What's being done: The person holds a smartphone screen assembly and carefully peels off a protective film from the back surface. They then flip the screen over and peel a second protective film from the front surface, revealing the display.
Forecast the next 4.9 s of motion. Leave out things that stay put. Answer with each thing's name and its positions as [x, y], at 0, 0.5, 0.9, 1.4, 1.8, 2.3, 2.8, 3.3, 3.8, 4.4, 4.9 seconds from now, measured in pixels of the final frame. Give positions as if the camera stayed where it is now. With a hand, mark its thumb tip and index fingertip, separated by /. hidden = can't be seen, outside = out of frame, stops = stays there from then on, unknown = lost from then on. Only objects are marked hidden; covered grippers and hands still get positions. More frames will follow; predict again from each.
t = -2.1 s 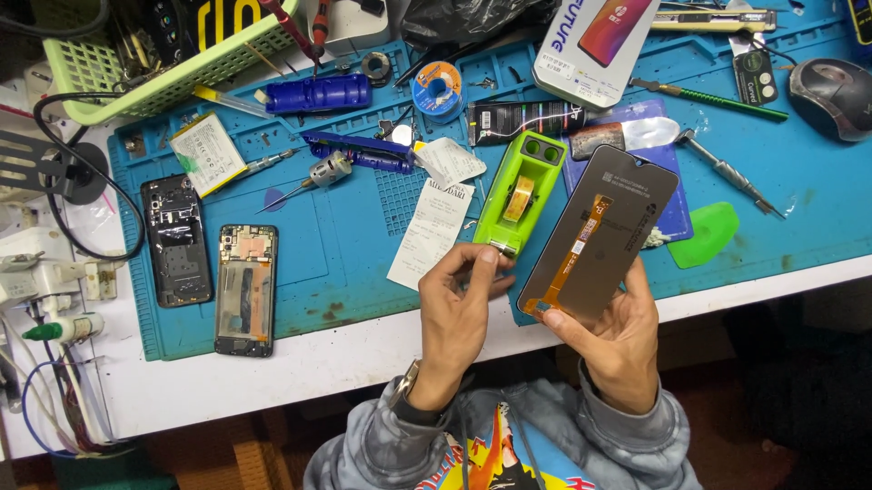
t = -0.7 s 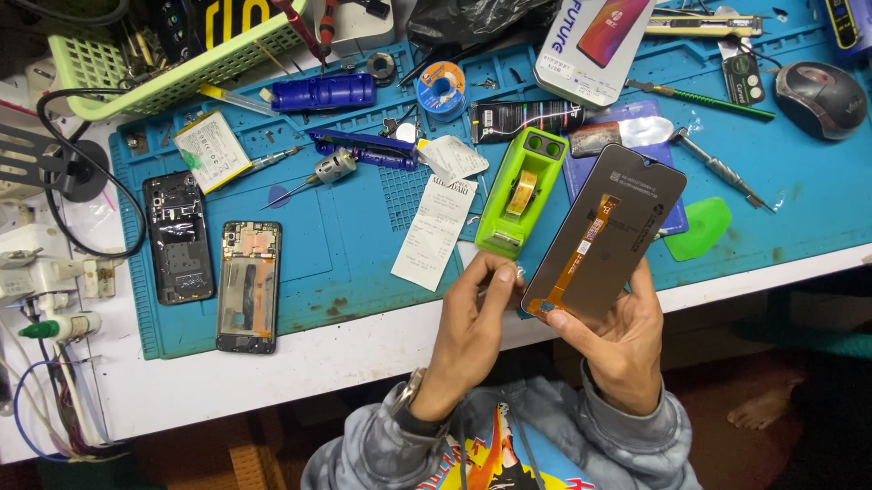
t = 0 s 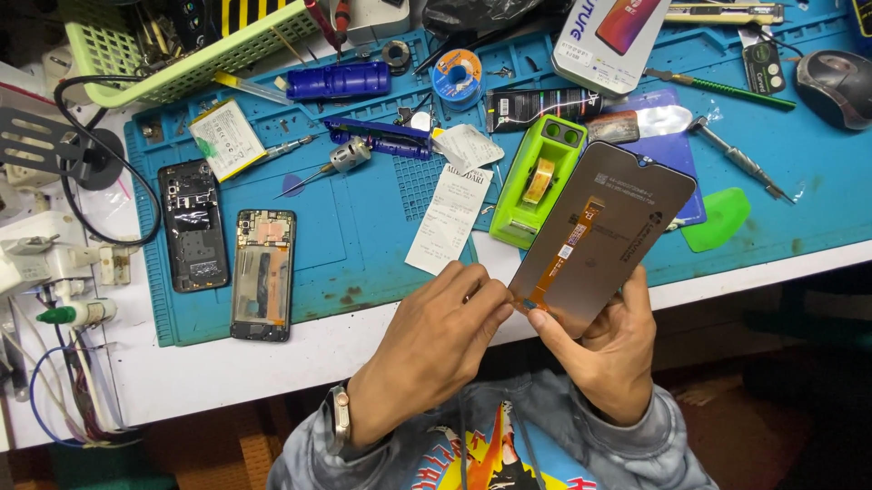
smartphone screen assembly with orange flex cable: [602, 238] [604, 244] [601, 245] [600, 245] [597, 246] [600, 243] [576, 237] [529, 240] [475, 249] [420, 258] [407, 257]
left hand: [507, 307]/[496, 311] [503, 308]/[494, 305] [493, 306]/[500, 301] [484, 306]/[495, 299] [478, 302]/[494, 298] [490, 288]/[457, 295] [500, 309]/[491, 318] [465, 313]/[460, 327] [405, 326]/[419, 334] [364, 327]/[378, 351] [373, 322]/[380, 343]
right hand: [534, 318]/[594, 247] [526, 321]/[585, 265] [524, 318]/[582, 268] [523, 318]/[582, 266] [523, 319]/[577, 273] [525, 320]/[585, 262] [519, 322]/[573, 242] [484, 323]/[526, 245] [443, 331]/[474, 251] [422, 304]/[427, 244] [412, 300]/[413, 248]

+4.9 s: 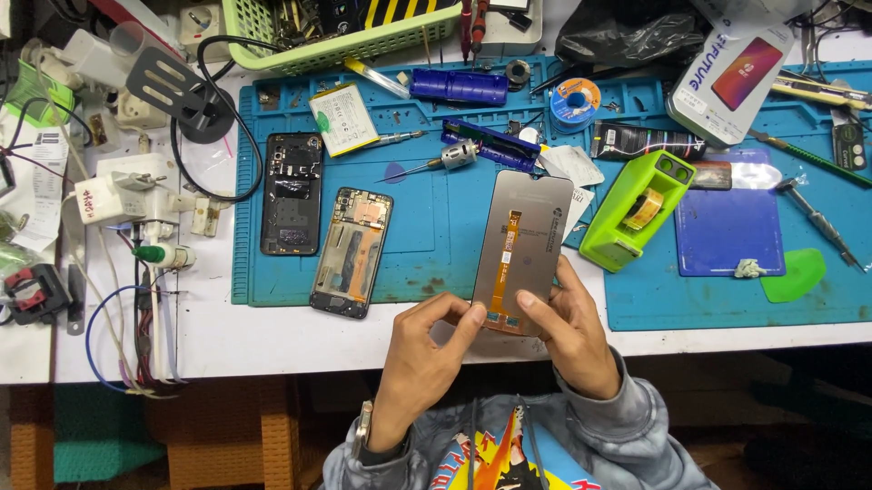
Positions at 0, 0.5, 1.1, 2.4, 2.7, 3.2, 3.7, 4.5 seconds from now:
smartphone screen assembly with orange flex cable: [522, 253] [500, 254] [515, 250] [475, 384] [467, 374] [455, 332] [490, 277] [480, 250]
left hand: [483, 308]/[480, 331] [467, 301]/[457, 337] [474, 310]/[475, 324] [442, 431]/[459, 342] [440, 419]/[451, 335] [435, 402]/[440, 262] [473, 317]/[473, 270] [453, 250]/[467, 228]
right hand: [522, 295]/[520, 247] [492, 332]/[504, 251] [502, 321]/[514, 249] [525, 297]/[477, 338] [487, 436]/[459, 326] [464, 388]/[461, 304] [492, 316]/[474, 273] [572, 332]/[557, 266]

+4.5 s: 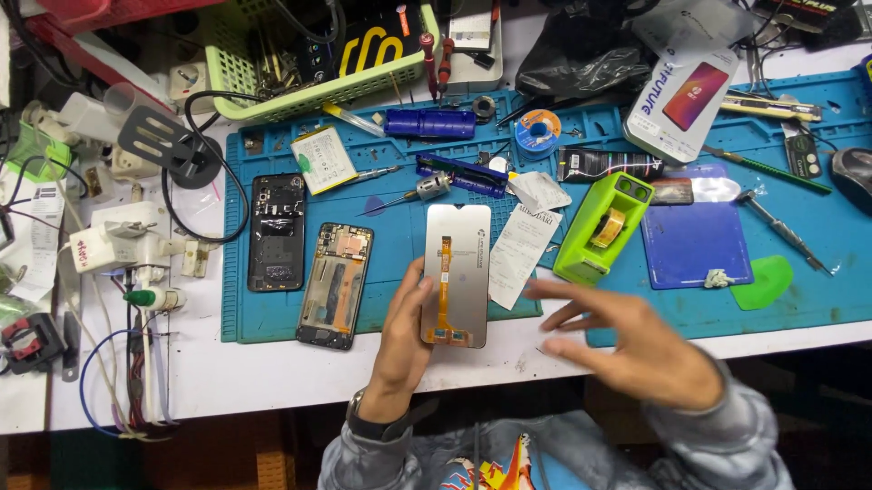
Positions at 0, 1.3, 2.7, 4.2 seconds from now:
clear plastic sleeve: [689, 30] [661, 79] [455, 286] [455, 279]
left hand: [429, 276]/[444, 254] [429, 278]/[432, 249] [433, 286]/[413, 257] [423, 278]/[417, 256]
right hand: [545, 351]/[527, 287] [677, 122]/[667, 98] [489, 354]/[484, 316] [484, 355]/[482, 315]

